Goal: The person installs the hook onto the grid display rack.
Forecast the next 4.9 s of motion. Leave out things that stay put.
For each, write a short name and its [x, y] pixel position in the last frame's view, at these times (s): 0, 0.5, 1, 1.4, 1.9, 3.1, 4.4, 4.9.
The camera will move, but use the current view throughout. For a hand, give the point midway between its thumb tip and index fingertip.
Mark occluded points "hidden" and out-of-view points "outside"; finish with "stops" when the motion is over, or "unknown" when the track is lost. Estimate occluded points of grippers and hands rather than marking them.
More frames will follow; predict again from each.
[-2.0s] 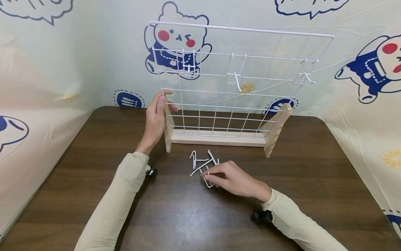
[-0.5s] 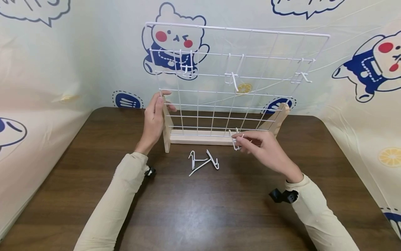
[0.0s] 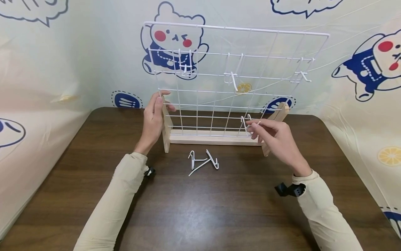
white wire hook: [247, 125] [260, 115] stops
right hand: [245, 126] [257, 115] [256, 115] [253, 122] [247, 131] [218, 152] [196, 167] [205, 169]

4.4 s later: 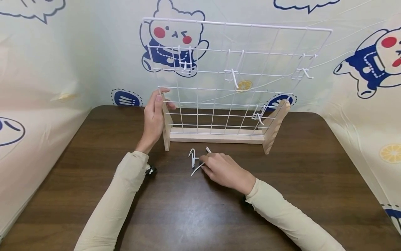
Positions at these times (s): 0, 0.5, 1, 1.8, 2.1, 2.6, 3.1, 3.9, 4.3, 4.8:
white wire hook: [205, 161] [207, 159] [210, 156] [215, 153] [216, 153] [219, 152] [219, 154] [218, 150] [220, 146] [220, 138]
right hand: [197, 166] [205, 167] [207, 163] [211, 149] [212, 148] [214, 147] [214, 150] [212, 148] [213, 144] [215, 135]

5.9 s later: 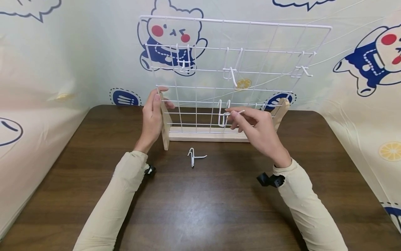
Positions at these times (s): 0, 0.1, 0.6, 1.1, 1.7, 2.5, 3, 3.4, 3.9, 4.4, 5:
white wire hook: [194, 157] [194, 157] [194, 157] [194, 157] [194, 157] [194, 157] [194, 157] [194, 157] [195, 157] [197, 156] [205, 164]
right hand: [224, 114] [224, 112] [220, 112] [214, 122] [210, 139] [197, 154] [197, 153] [196, 157] [200, 160] [203, 162] [199, 156]

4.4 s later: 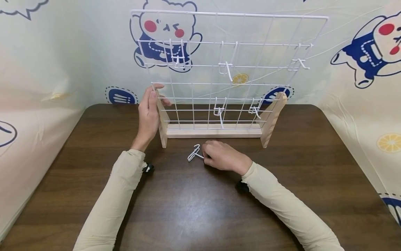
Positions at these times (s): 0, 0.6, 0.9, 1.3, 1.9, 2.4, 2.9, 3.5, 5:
white wire hook: [195, 153] [203, 162] [202, 161] [196, 163] [192, 164] [192, 163] [189, 156] [186, 151] [186, 116]
right hand: [201, 160] [196, 153] [195, 158] [191, 160] [190, 160] [185, 163] [182, 157] [177, 152] [177, 117]

